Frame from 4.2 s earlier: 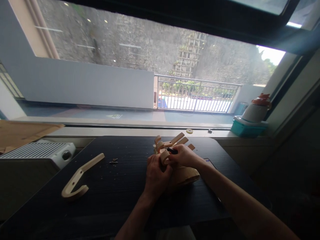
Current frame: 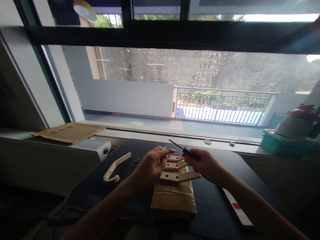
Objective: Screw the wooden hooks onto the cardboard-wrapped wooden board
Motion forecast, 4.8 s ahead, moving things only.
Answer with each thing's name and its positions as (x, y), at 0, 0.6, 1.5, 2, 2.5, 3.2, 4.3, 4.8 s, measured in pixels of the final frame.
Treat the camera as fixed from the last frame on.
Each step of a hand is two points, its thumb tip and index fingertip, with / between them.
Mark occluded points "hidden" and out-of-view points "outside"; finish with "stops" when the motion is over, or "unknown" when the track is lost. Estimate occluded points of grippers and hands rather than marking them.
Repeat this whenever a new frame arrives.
black-handled screwdriver: (186, 151) (203, 162) (205, 165) (210, 166) (213, 167) (215, 164) (184, 165) (180, 165)
left hand: (169, 159)/(177, 153) (168, 170)/(173, 172) (168, 171)/(172, 178) (168, 171)/(171, 178) (168, 172)/(172, 179) (168, 172)/(170, 179) (163, 175)/(176, 158) (164, 175)/(176, 157)
right hand: (184, 158)/(182, 159) (202, 168)/(200, 169) (205, 172)/(201, 171) (209, 171)/(207, 173) (212, 172)/(210, 175) (215, 170)/(211, 171) (187, 169)/(184, 167) (181, 170)/(178, 169)

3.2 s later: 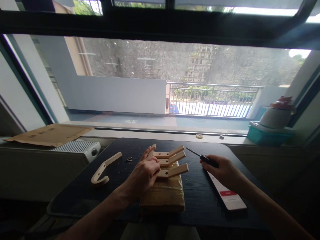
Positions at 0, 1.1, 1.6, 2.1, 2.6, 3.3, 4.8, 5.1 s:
black-handled screwdriver: (202, 158) (172, 161) (168, 162) (167, 163) (158, 158) (154, 157) (150, 154) (152, 155)
left hand: (158, 169)/(159, 176) (152, 173)/(164, 155) (153, 173)/(164, 154) (153, 173)/(165, 154) (150, 179)/(146, 165) (147, 178)/(148, 167) stops
right hand: (202, 164)/(199, 165) (174, 165)/(172, 164) (169, 166)/(167, 166) (168, 166)/(166, 166) (159, 160)/(159, 161) (152, 154)/(158, 155) (151, 154)/(151, 157) (152, 155)/(152, 157)

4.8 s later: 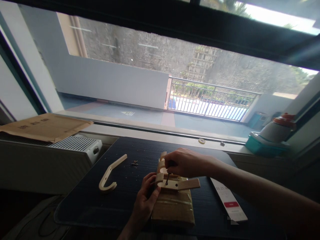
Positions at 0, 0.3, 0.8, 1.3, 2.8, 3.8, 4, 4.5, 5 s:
right hand: (171, 171)/(170, 172) (171, 171)/(171, 172) (173, 171)/(173, 167) (174, 170)/(177, 169) (174, 170)/(176, 172) (179, 171)/(176, 171) (175, 169)/(175, 171) (176, 169)/(173, 168) (174, 172)/(176, 171)

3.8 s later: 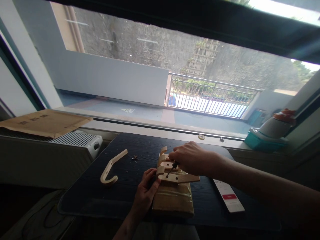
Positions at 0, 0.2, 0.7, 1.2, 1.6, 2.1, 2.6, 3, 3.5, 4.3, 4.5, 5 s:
black-handled screwdriver: (174, 165) (172, 164) (173, 163) (172, 165) (173, 163) (173, 162) (173, 163) (173, 163) (174, 162) (168, 164) stops
left hand: (158, 180)/(158, 172) (158, 180)/(158, 172) (158, 179)/(159, 172) (159, 179)/(159, 172) (159, 179)/(159, 172) (159, 179)/(159, 172) (159, 179)/(159, 172) (158, 179)/(159, 172) (158, 179)/(159, 172) (166, 171)/(167, 163) (168, 168)/(171, 166) (168, 167)/(170, 165)
right hand: (178, 164)/(175, 164) (174, 162)/(174, 164) (175, 163)/(172, 162) (173, 165)/(175, 165) (177, 161)/(177, 164) (179, 162)/(172, 162) (175, 164)/(176, 163) (177, 162)/(179, 165) (177, 164)/(174, 163) (169, 166)/(165, 156) (170, 169)/(163, 161) (216, 162)/(208, 160)

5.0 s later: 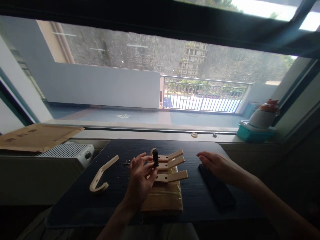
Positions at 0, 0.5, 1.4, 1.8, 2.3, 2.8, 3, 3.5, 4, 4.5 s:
left hand: (155, 169)/(157, 166) (157, 169)/(157, 166) (147, 176)/(145, 166) (148, 181)/(147, 171) stops
right hand: (199, 158)/(194, 157) (218, 168)/(213, 159) (162, 160)/(159, 164) (158, 159)/(160, 162) (160, 163)/(160, 165) (161, 163)/(159, 166) (160, 165)/(160, 166) (155, 165)/(160, 167) (163, 166)/(159, 170) (159, 169)/(158, 166)

